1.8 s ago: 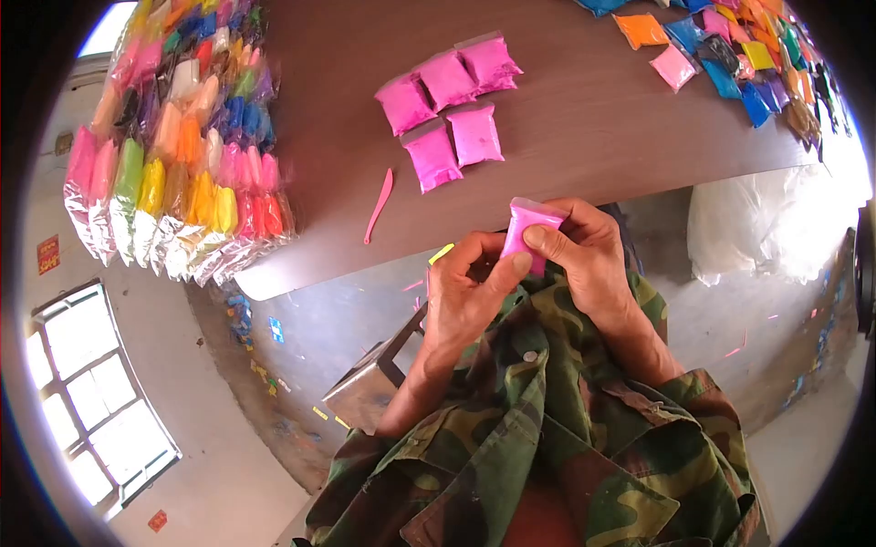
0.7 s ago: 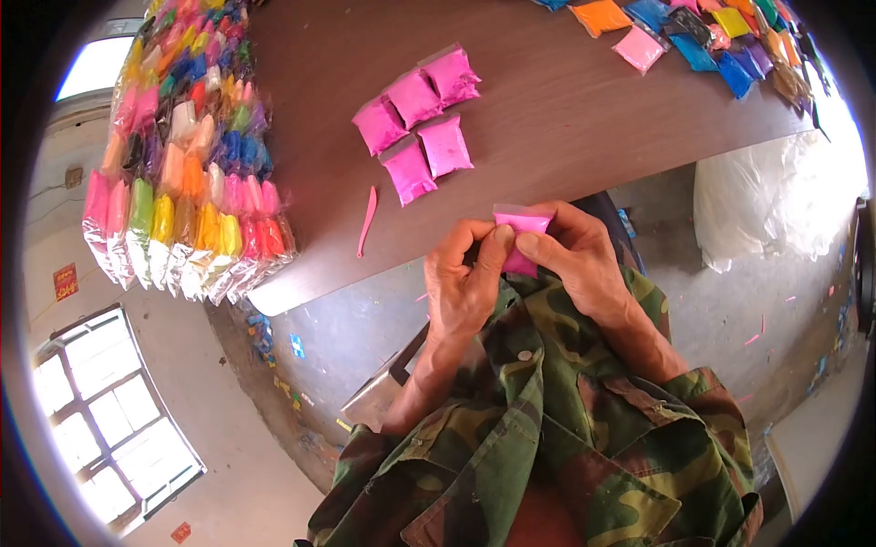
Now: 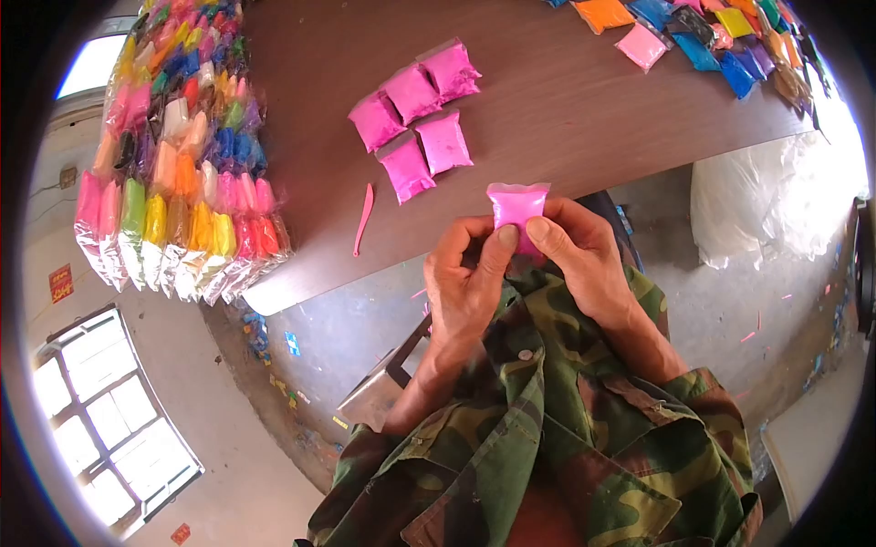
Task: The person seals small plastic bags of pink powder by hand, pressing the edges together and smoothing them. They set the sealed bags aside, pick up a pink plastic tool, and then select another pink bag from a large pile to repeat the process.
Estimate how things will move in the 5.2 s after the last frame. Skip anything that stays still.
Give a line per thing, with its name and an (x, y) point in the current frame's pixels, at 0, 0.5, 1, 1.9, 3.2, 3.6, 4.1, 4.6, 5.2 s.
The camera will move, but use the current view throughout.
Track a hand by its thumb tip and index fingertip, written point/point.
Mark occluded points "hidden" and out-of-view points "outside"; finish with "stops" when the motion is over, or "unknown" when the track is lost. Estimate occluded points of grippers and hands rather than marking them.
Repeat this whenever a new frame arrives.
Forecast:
small pink powder bag: (517, 215) (519, 211) (519, 217) (600, 140) (579, 142) (582, 139) stops
pink plastic tool: (364, 219) (364, 219) (364, 219) (364, 219) (490, 169) hidden hidden hidden hidden
left hand: (511, 231)/(507, 230) (512, 239)/(510, 237) (513, 232)/(507, 227) (432, 219)/(411, 207) (476, 181)/(469, 169) (554, 139)/(552, 134) (548, 146)/(543, 148) (568, 161)/(564, 160) (565, 158)/(558, 159)
right hand: (534, 219)/(516, 216) (529, 228)/(517, 221) (530, 229)/(519, 221) (597, 157)/(616, 141) (579, 177)/(572, 145) (579, 171)/(574, 143) (577, 166)/(574, 147) (601, 179)/(606, 159) (602, 177)/(606, 158)

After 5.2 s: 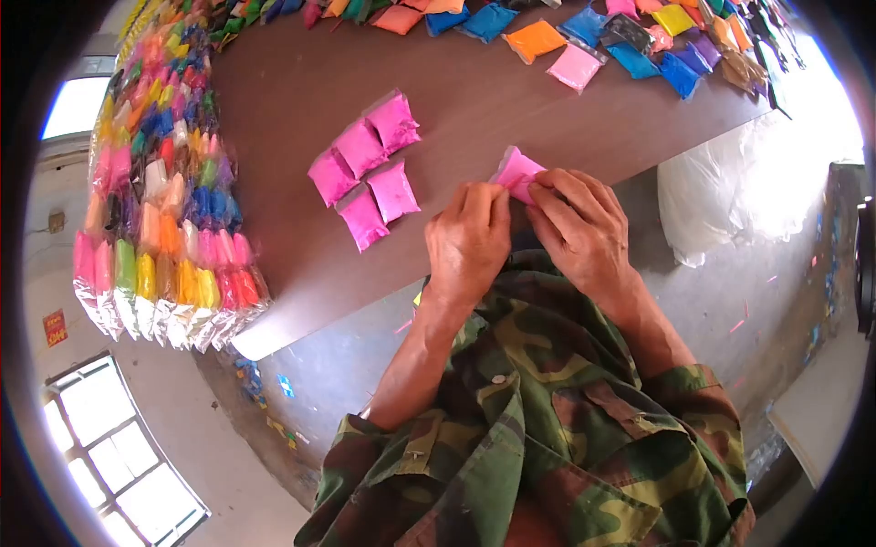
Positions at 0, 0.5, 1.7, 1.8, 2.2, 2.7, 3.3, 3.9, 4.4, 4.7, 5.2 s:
small pink powder bag: (520, 175) (523, 171) (523, 170) (526, 170) (527, 170) (445, 201) (362, 213) stops
pink plastic tool: hidden hidden (423, 230) (409, 228) (300, 259) (294, 260) (292, 260) (291, 259) (293, 258) stops
left hand: (503, 193)/(496, 196) (501, 172)/(495, 171) (426, 240)/(419, 239) (413, 240)/(407, 239) (305, 263)/(304, 267) stops
right hand: (540, 207)/(539, 188) (535, 209)/(534, 191) (523, 211)/(509, 175) (526, 214)/(512, 174) (526, 216)/(511, 176) (444, 227)/(420, 205) (363, 245)/(338, 235) stops

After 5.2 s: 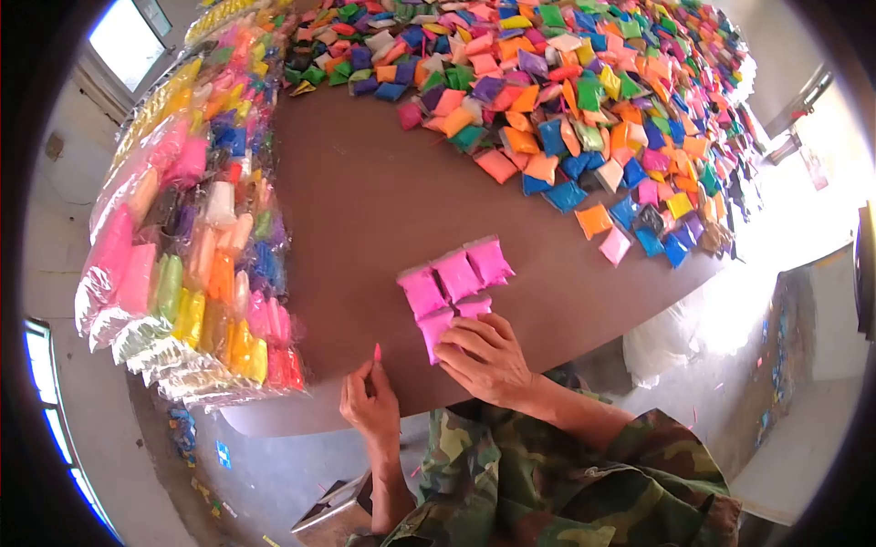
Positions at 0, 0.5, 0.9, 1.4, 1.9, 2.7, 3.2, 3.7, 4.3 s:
pink plastic tool: (378, 354) (378, 354) (372, 353) (372, 354) (369, 352) (357, 356) (354, 369) (363, 352) (362, 349)
left hand: (374, 365)/(371, 364) (375, 362)/(371, 362) (371, 361)/(367, 361) (371, 362)/(368, 362) (368, 361)/(365, 361) (358, 364)/(353, 367) (357, 372)/(351, 375) (366, 358)/(360, 360) (364, 357)/(359, 358)
right hand: (451, 363)/(442, 350) (447, 362)/(439, 351) (457, 362)/(451, 348) (540, 339)/(539, 324) (583, 338)/(586, 328) (545, 380)/(545, 378) (555, 351)/(554, 350) (595, 322)/(589, 316) (700, 255)/(695, 256)

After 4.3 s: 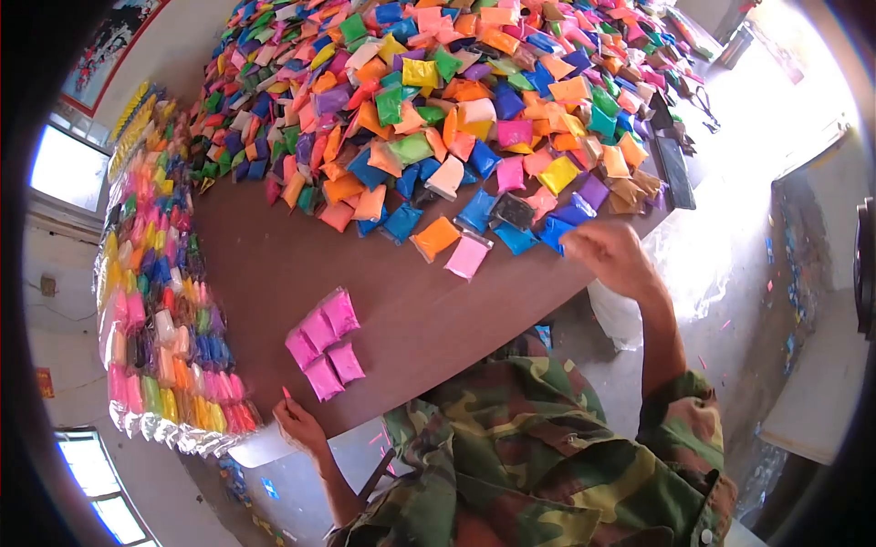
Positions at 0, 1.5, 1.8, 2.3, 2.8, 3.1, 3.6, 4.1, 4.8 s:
pink plastic tool: (286, 394) (285, 394) (285, 393) (283, 394) (283, 394) (283, 394) (282, 395) (282, 396) (392, 389)
small pink powder bag: hidden (556, 96) (466, 189) (389, 339) (389, 340) (388, 341) (385, 348) (389, 347) (423, 362)
left hand: (288, 400)/(287, 400) (286, 400)/(286, 401) (286, 401)/(286, 400) (285, 401)/(286, 403) (286, 401)/(286, 404) (286, 401)/(285, 403) (285, 402)/(285, 404) (285, 403)/(285, 404) (390, 398)/(385, 395)
right hand: (568, 246)/(568, 247) (574, 87)/(567, 86) (474, 171)/(472, 166) (391, 322)/(390, 317) (411, 369)/(387, 342) (409, 373)/(385, 339) (405, 371)/(382, 340) (412, 375)/(390, 352) (438, 376)/(428, 372)

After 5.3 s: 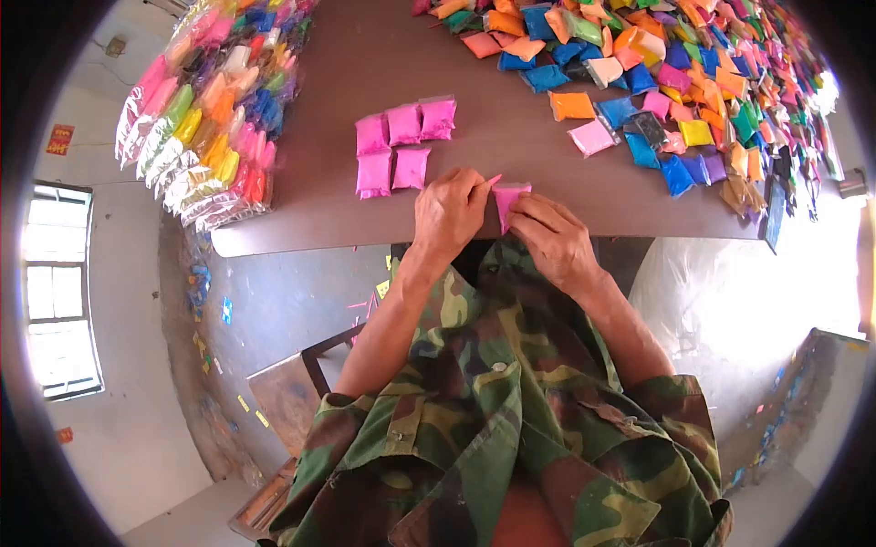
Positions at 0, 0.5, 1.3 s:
left hand: (484, 184)/(477, 186) (494, 169)/(487, 170) (502, 195)/(491, 198)

